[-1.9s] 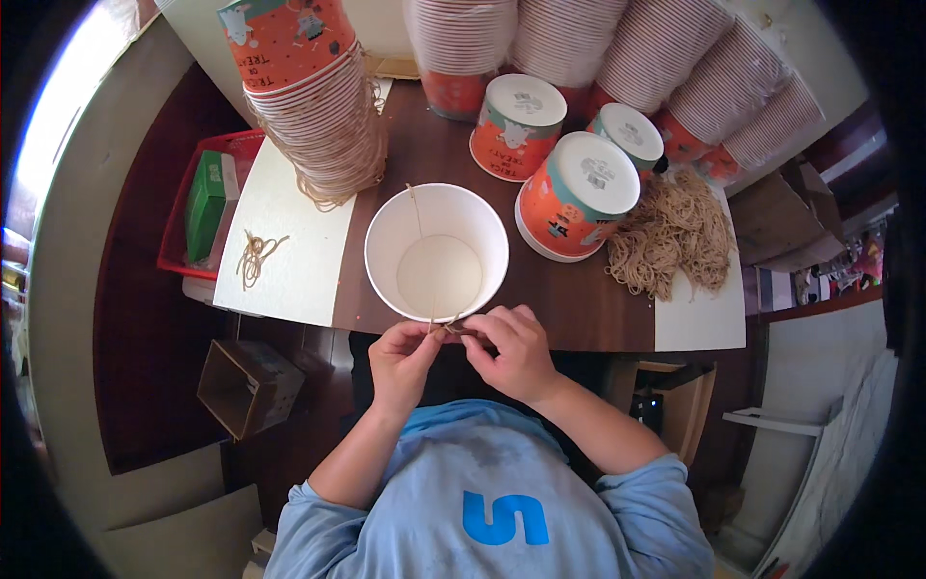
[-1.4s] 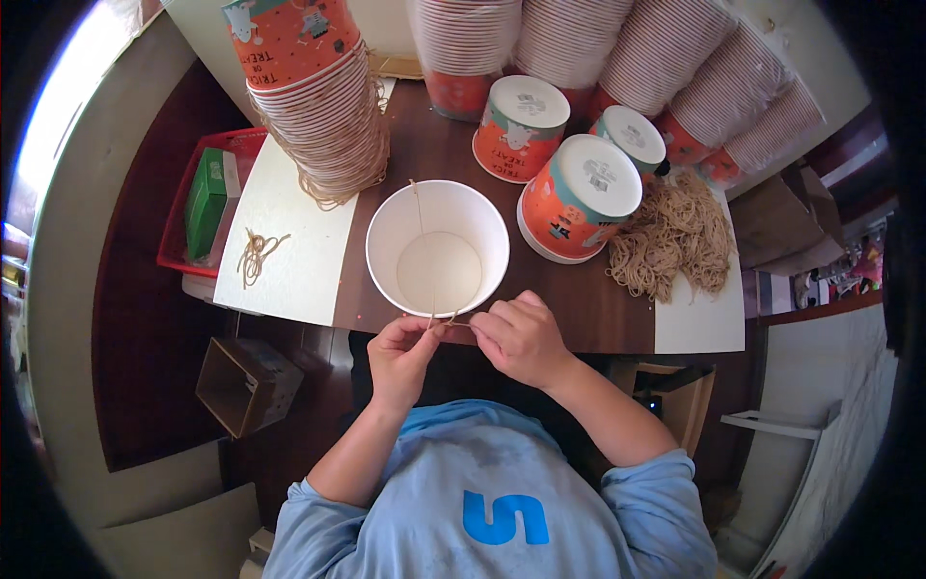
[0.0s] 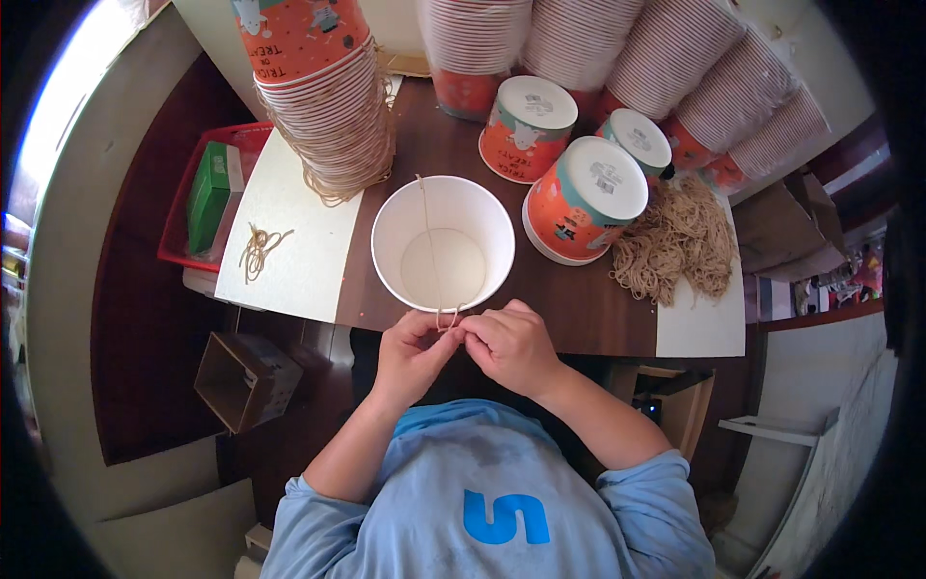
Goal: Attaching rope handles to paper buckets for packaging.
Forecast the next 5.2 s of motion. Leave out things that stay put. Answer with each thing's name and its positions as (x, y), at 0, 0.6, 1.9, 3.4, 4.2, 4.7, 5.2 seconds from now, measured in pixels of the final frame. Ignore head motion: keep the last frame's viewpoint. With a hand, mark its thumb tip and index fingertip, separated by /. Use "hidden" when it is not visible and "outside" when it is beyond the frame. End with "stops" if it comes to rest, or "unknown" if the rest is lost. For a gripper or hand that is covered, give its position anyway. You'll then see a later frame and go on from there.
orange paper bucket: (443, 246) (443, 246) (446, 244) (225, 8) (313, 13) (300, 13) (300, 13)
short stack of orange paper buckets: (564, 242) (564, 242) (564, 242) (564, 242) (564, 242) (564, 242) (533, 252)
tan rope piece: (440, 311) (437, 311) (422, 303) hidden hidden hidden hidden
left hand: (456, 330)/(455, 321) (444, 329)/(448, 324) (432, 337)/(427, 339) (240, 93)/(142, 58) (319, 76)/(250, 51) (493, 286)/(485, 265) (513, 244)/(521, 242)
right hand: (468, 335)/(469, 331) (474, 331)/(475, 327) (461, 337)/(456, 326) (333, 25)/outside (477, 131)/(478, 122) (602, 232)/(615, 215) (611, 224)/(628, 214)

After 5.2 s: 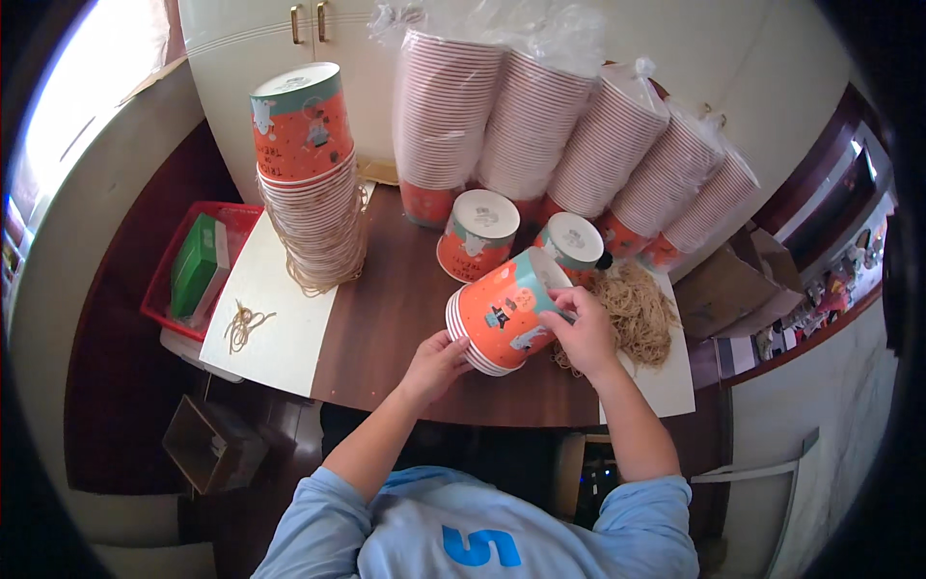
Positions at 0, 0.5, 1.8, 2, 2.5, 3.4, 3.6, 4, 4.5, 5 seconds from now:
orange paper bucket: (514, 305) (574, 255) (499, 336) stops
short stack of orange paper buckets: (477, 340) (439, 304) (414, 256) stops
tan rope piece: hidden hidden hidden hidden (644, 261) (521, 382) (518, 400) (513, 395) (509, 403) (511, 406)
left hand: (464, 335)/(471, 334) (387, 320)/(396, 315) (425, 364)/(426, 349) (415, 363)/(418, 352) (499, 320)/(503, 294) (515, 396)/(518, 410) (513, 404)/(509, 422) (494, 391)/(509, 410) (499, 397)/(510, 418) (500, 403)/(508, 414)
right hand: (543, 315)/(558, 305) (629, 273)/(632, 274) (565, 332)/(572, 329) (632, 283)/(630, 286) (674, 249)/(670, 253) (560, 372)/(560, 311) (507, 423)/(490, 367) (523, 398)/(522, 387) (521, 403)/(521, 396) (519, 410)/(524, 399)

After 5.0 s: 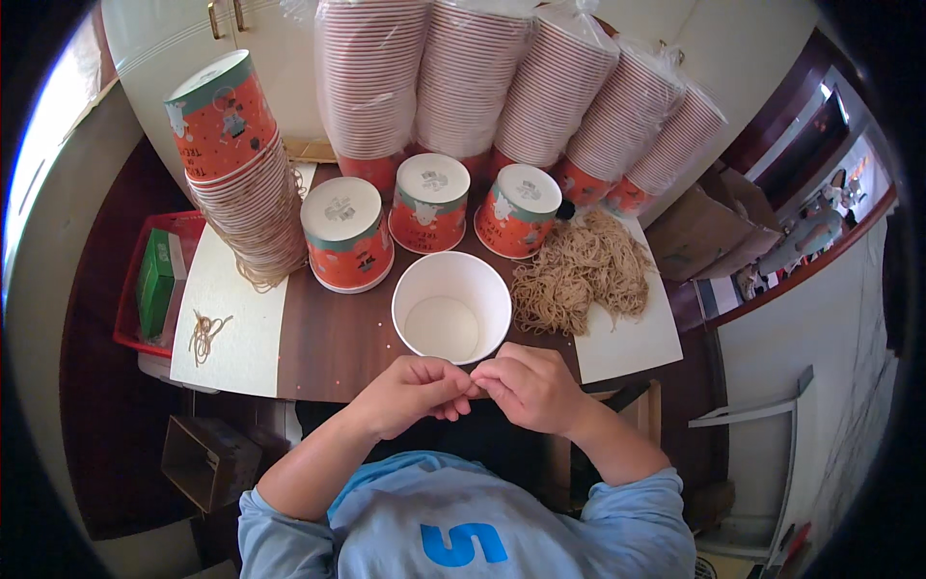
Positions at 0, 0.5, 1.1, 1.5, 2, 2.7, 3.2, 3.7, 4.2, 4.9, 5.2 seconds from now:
orange paper bucket: (451, 307) (451, 307) (451, 307) (451, 307) (451, 307) (441, 309) (453, 324) (455, 343) (449, 342) (436, 390) (439, 394)
tan rope piece: (473, 382) (472, 394) (468, 411) (465, 411) (457, 405) (497, 305) (516, 322) (524, 338) (517, 354) (504, 363) (501, 359)
left hand: (462, 380)/(473, 391) (460, 399)/(467, 398) (462, 419)/(459, 417) (454, 426)/(459, 414) (438, 423)/(452, 404) (398, 286)/(396, 267) (393, 299)/(407, 274) (392, 314)/(411, 284) (397, 315)/(401, 284) (421, 329)/(436, 320) (419, 330)/(424, 328)
right hand: (483, 385)/(485, 374) (484, 399)/(485, 393) (482, 413)/(480, 408) (472, 413)/(472, 407) (463, 410)/(462, 406) (492, 305)/(496, 304) (510, 326)/(517, 325) (521, 340)/(527, 340) (513, 352)/(519, 351) (498, 369)/(502, 363) (496, 363)/(500, 359)

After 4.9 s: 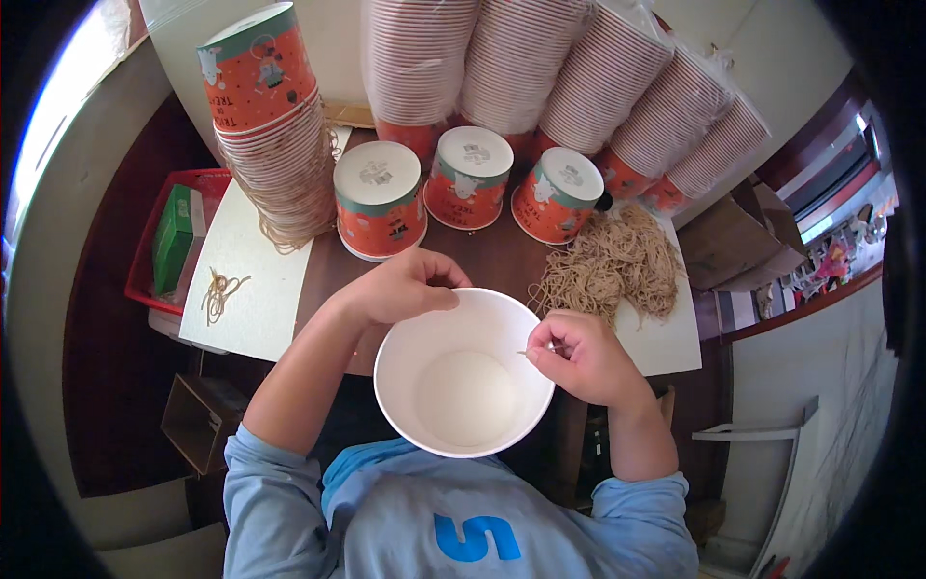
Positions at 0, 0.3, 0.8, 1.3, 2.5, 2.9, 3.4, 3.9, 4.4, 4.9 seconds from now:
orange paper bucket: (464, 372) (466, 376) (464, 373) (463, 349) (480, 316) (479, 315) (479, 316) (476, 277) (474, 264) (474, 264)
tan rope piece: (538, 350) (535, 346) (530, 340) (508, 304) (519, 297) (516, 296) (514, 294) (436, 342) (454, 336) (453, 337)
left hand: (454, 305)/(470, 298) (451, 307)/(456, 305) (459, 313)/(452, 305) (437, 296)/(427, 286) (411, 309)/(417, 305) (406, 304)/(415, 300) (408, 299)/(413, 291) (420, 326)/(426, 331) (439, 362)/(443, 363) (447, 369)/(447, 364)
right hand: (532, 356)/(536, 350) (530, 350)/(534, 346) (523, 344)/(527, 340) (500, 311)/(503, 307) (441, 301)/(443, 302) (435, 296)/(439, 300) (430, 294)/(434, 299) (448, 354)/(454, 311) (449, 384)/(448, 370) (452, 355)/(452, 355)

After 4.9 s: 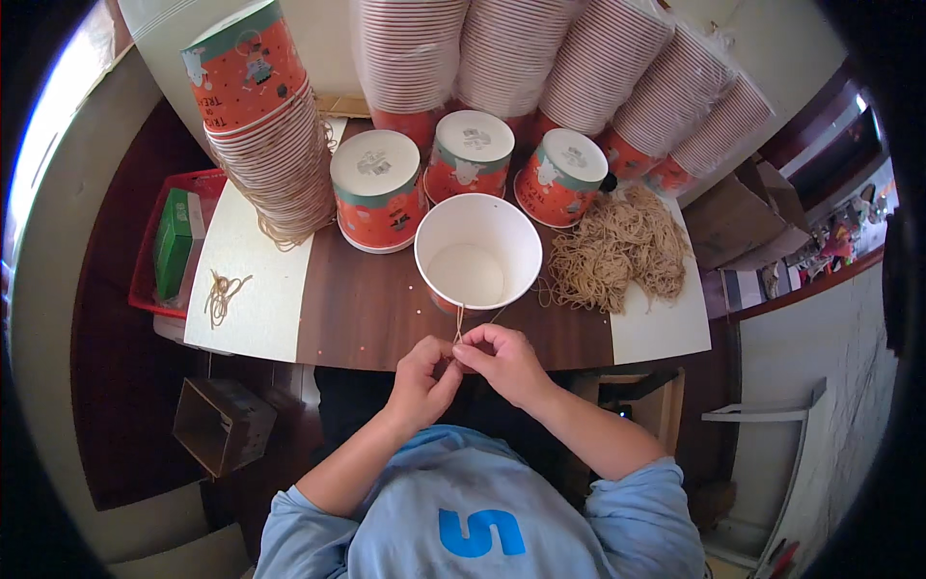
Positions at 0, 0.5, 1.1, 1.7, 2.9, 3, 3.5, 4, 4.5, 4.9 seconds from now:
orange paper bucket: (477, 252) (477, 252) (468, 248) (435, 247) stops
tan rope piece: (460, 327) (458, 335) (439, 309) (433, 316) (434, 316) (434, 316) (437, 316) stops
left hand: (455, 360)/(455, 355) (451, 351)/(457, 314) (434, 317)/(435, 317) (431, 319)/(433, 325) (436, 330)/(429, 323) (436, 329)/(428, 321) (432, 329)/(431, 318) stops
right hand: (460, 346)/(459, 346) (465, 341)/(464, 332) (451, 317)/(452, 310) (440, 313)/(434, 309) (443, 312)/(434, 312) (444, 313)/(435, 312) (449, 308)/(440, 308) (451, 304)/(443, 304) (450, 314)/(441, 312) (453, 312)/(450, 314)

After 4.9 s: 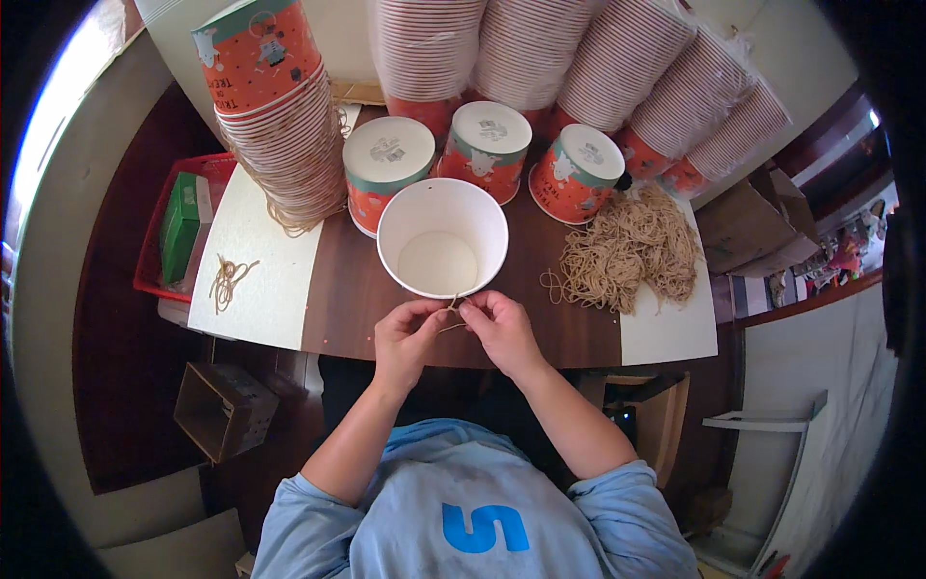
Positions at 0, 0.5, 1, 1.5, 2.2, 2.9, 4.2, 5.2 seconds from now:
orange paper bucket: (443, 239) (443, 239) (443, 239) (443, 239) (443, 239) (443, 239) (443, 239) (467, 259)
tan rope piece: (453, 311) (457, 308) (463, 305) (458, 309) (459, 309) (461, 309) (459, 331) (436, 308)
left hand: (440, 315)/(441, 305) (451, 312)/(453, 312) (454, 311)/(458, 312) (442, 306)/(449, 313) (448, 308)/(451, 311) (447, 307)/(451, 310) (455, 350)/(458, 350) (373, 305)/(371, 313)
right hand: (462, 305)/(460, 307) (463, 311)/(468, 308) (466, 310)/(473, 307) (469, 304)/(475, 303) (465, 304)/(464, 306) (473, 301)/(474, 301) (463, 323)/(463, 314) (521, 295)/(511, 243)

